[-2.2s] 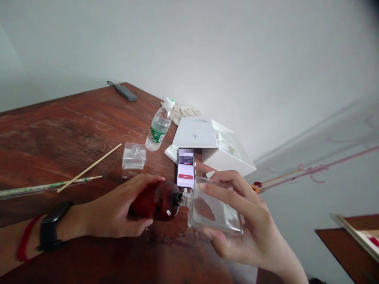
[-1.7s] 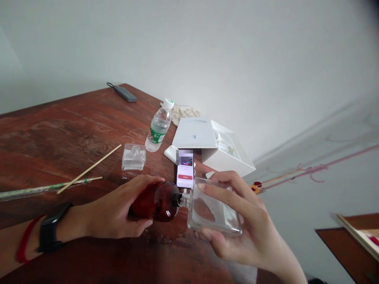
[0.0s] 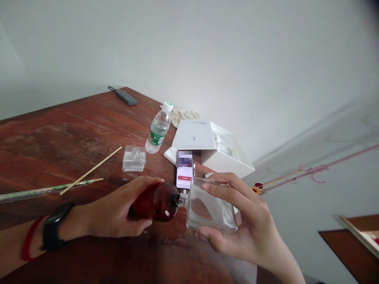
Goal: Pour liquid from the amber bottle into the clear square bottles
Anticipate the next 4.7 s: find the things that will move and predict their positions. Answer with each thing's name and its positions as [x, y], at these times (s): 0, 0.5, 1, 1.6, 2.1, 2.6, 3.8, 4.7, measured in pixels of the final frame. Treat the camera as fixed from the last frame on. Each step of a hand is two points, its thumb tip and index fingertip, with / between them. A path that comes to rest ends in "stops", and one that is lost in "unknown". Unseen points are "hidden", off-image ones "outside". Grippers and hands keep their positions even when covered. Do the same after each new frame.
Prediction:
clear square bottle: [211, 207] [211, 207] [210, 207] [209, 206] [207, 206] [205, 208] [195, 200] [182, 198]
right hand: [196, 227]/[200, 192] [195, 228]/[201, 191] [196, 227]/[200, 191] [197, 223]/[198, 191] [197, 222]/[197, 192] [196, 220]/[196, 192] [184, 217]/[182, 184] [173, 216]/[167, 180]

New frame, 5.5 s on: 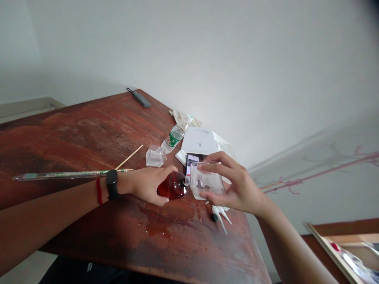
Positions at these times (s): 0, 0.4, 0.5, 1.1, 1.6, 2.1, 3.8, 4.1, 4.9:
clear square bottle: [206, 182] [204, 181] [204, 181] [201, 177] [200, 176] [199, 175] [203, 186] [198, 190] [184, 196]
right hand: [199, 194]/[197, 172] [198, 193]/[196, 173] [197, 192]/[195, 172] [194, 187]/[192, 169] [192, 186]/[189, 166] [192, 186]/[188, 165] [196, 192]/[202, 175] [194, 202]/[208, 173] [180, 211]/[186, 184]

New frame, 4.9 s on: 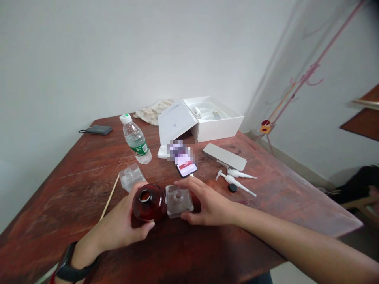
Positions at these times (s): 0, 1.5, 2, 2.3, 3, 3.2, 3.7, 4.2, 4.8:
amber round bottle: [149, 204] [150, 204] [150, 205] [150, 205] [138, 194] [137, 186] [146, 191] [150, 193] [150, 189]
left hand: [152, 219]/[154, 190] [154, 222]/[157, 190] [154, 225]/[156, 190] [154, 224]/[156, 189] [146, 205]/[136, 177] [146, 196]/[134, 172] [155, 201]/[143, 175] [158, 206]/[146, 177] [158, 200]/[146, 175]
right hand: [184, 220]/[174, 188] [187, 198]/[183, 187] [184, 207]/[194, 203] [186, 204]/[203, 213] [185, 211]/[205, 215] [184, 212]/[205, 215] stops

